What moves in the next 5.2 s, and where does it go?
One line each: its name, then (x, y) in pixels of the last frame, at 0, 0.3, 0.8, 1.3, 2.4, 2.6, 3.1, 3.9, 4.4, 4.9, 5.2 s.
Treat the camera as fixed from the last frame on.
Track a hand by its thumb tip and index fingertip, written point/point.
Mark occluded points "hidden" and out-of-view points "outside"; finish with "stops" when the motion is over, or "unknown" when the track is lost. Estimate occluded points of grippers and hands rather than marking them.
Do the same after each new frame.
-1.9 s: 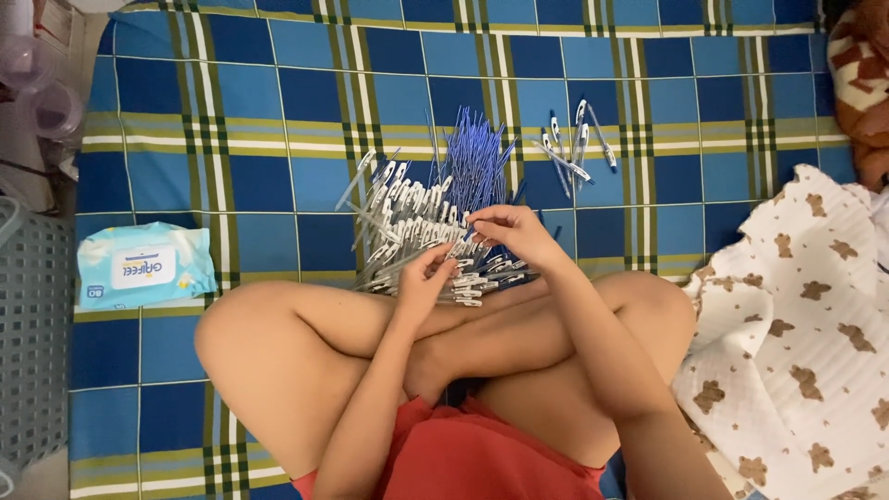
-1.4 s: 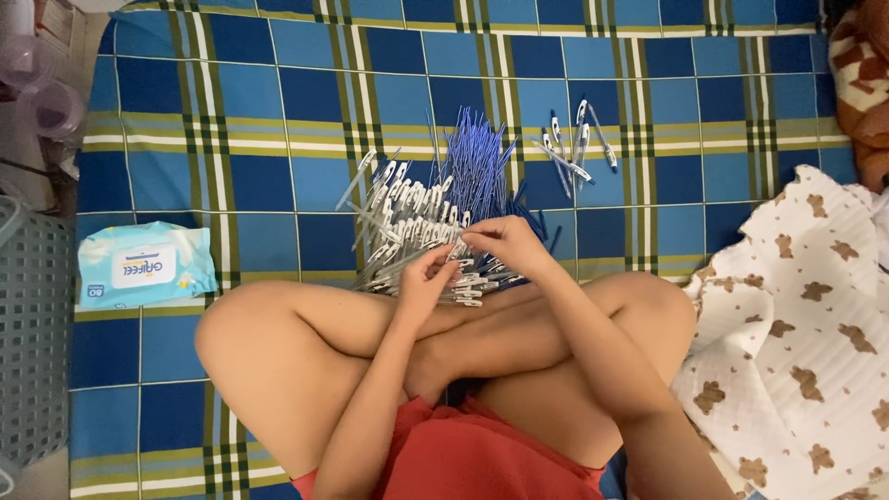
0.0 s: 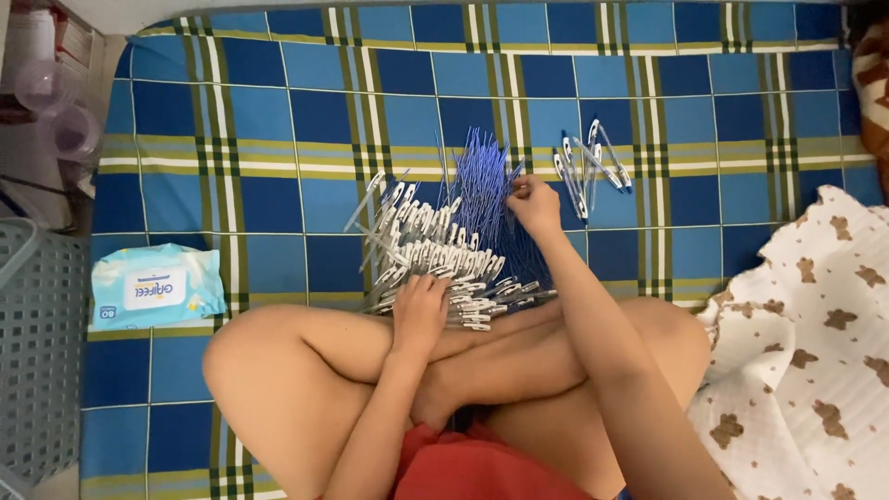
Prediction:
clear pen barrel with white clip: hidden hidden (439, 292) (447, 292) (446, 293) (447, 295) (449, 297) (447, 294) (452, 291) (522, 217) (598, 184)
blue ink refill: (511, 181) (513, 183) (495, 242) (475, 268) hidden hidden hidden hidden hidden hidden hidden
dark blue pen plunger: hidden hidden hidden hidden (517, 237) (517, 236) (506, 242) (481, 263) (477, 263) hidden hidden
left hand: (447, 297)/(449, 286) (450, 297)/(449, 284) (462, 293)/(461, 281) (466, 296)/(464, 284) (468, 290)/(463, 278) (468, 291)/(464, 279) (466, 294)/(463, 282) (467, 293)/(462, 280) (465, 294)/(462, 281) (450, 294)/(449, 275) (447, 300)/(446, 284)
right hand: (511, 199)/(514, 184) (512, 199)/(519, 179) (492, 254)/(504, 201) (491, 247)/(525, 192) (513, 260)/(515, 246) (509, 264)/(517, 244) (506, 243)/(499, 229) (483, 250)/(489, 254) (475, 259)/(472, 263) (549, 206)/(551, 201) (566, 199)/(576, 194)

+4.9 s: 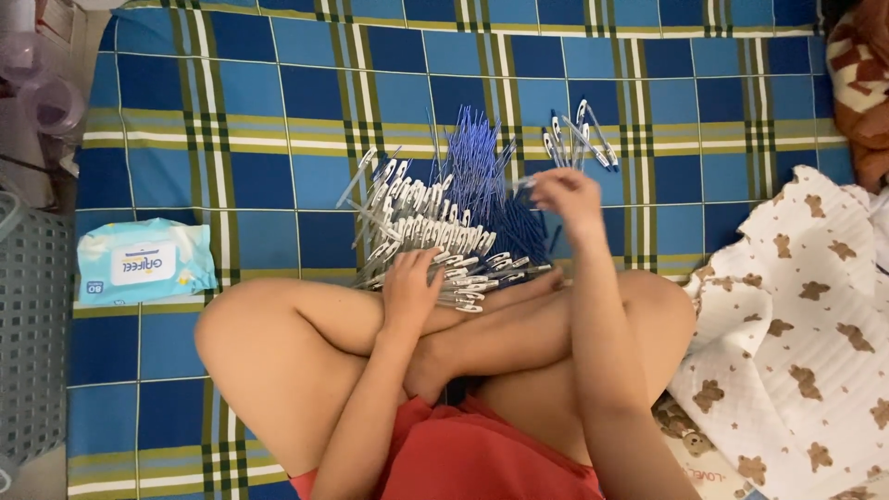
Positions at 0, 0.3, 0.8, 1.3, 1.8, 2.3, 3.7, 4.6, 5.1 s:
clear pen barrel with white clip: (511, 192) (584, 161) (594, 174) stops
clear pen barrel with white clip: hidden hidden hidden (430, 262) (434, 263) (430, 262) (425, 256) (395, 251) (432, 265)
blue ink refill: hidden hidden hidden hidden (498, 172) (490, 174) (450, 230) (397, 241) hidden
left hand: (441, 270)/(439, 251) (437, 277)/(437, 261) (437, 268)/(434, 256) (442, 255)/(441, 248) (454, 260)/(450, 252) (447, 257)/(444, 249) (444, 248)/(435, 239) (407, 242)/(390, 239) (450, 255)/(439, 244)
right hand: (537, 181)/(539, 177) (553, 177)/(564, 173) (482, 264)/(484, 261) (497, 204)/(497, 207) (480, 197)/(485, 200) (466, 196)/(464, 196) (489, 201)/(463, 205) (488, 201)/(465, 198) (472, 210)/(468, 198)

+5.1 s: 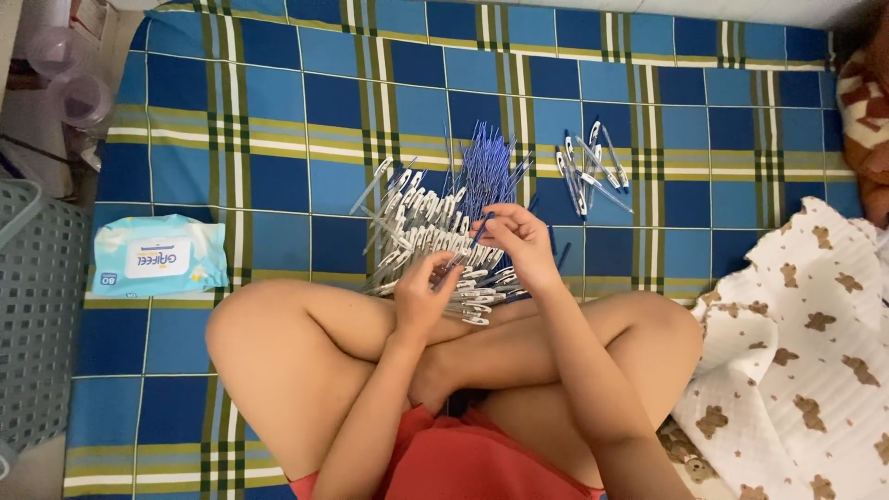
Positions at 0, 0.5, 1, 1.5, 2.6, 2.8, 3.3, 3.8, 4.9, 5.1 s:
clear pen barrel with white clip: (444, 274) (444, 268) (448, 267) (591, 177) (596, 201) stops
blue ink refill: hidden hidden hidden hidden (516, 182) (518, 182) (500, 213) (466, 245) hidden hidden
left hand: (464, 264)/(454, 253) (459, 265)/(450, 255) (460, 268)/(455, 259) (443, 275)/(441, 260) (440, 278)/(440, 274) (438, 281)/(436, 276) (435, 279)/(435, 278) (445, 273)/(444, 264) (454, 273)/(448, 261) (456, 273)/(450, 261)
right hand: (488, 221)/(484, 209) (472, 232)/(471, 224) (465, 243)/(461, 242) (588, 181)/(597, 178) (499, 214)/(505, 198) (507, 214)/(512, 198) (494, 216)/(509, 191) (482, 223)/(503, 190) (509, 234)/(514, 236) (512, 238)/(517, 238)

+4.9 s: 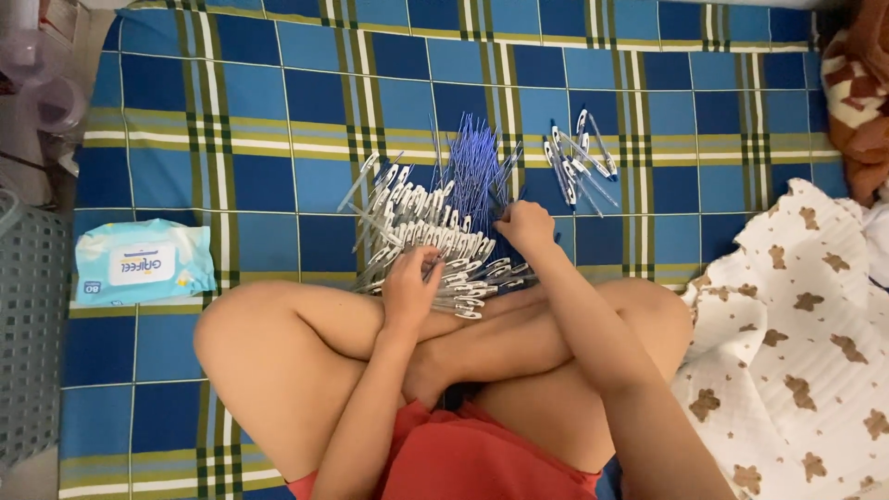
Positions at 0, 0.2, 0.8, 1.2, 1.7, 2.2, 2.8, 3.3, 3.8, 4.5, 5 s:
clear pen barrel with white clip: (426, 262) (428, 261) (429, 262) (431, 259) (434, 256) (438, 254) (470, 216) (601, 177) stops
dark blue pen plunger: (501, 215) (503, 214) (468, 227) (464, 230) (464, 229) (463, 231) hidden hidden hidden hidden hidden
blue ink refill: hidden hidden hidden hidden hidden hidden hidden hidden (500, 175) (498, 186) (463, 232)
right hand: (499, 224)/(504, 227) (502, 229)/(507, 229) (473, 220)/(473, 215) (472, 216)/(472, 221) (467, 223)/(470, 228) (465, 223)/(461, 222) (497, 201)/(497, 190) (540, 176)/(543, 171) (489, 196)/(494, 178) (490, 196)/(502, 171) (476, 210)/(480, 181)

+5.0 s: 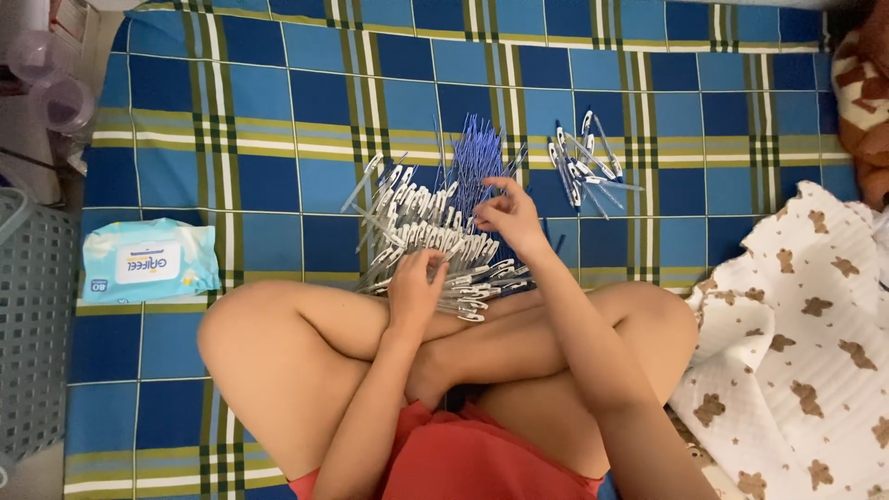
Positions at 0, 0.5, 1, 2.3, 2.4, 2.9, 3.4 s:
clear pen barrel with white clip: (432, 265) (430, 265) (427, 265) (584, 162) (590, 169) (623, 211) (623, 211)
dark blue pen plunger: hidden (510, 233) (480, 217) hidden hidden hidden hidden
right hand: (479, 211)/(483, 182) (509, 247)/(510, 245) (482, 213)/(477, 204) (577, 173)/(589, 171) (582, 178)/(593, 177) (490, 204)/(495, 190) (506, 192)/(506, 175)

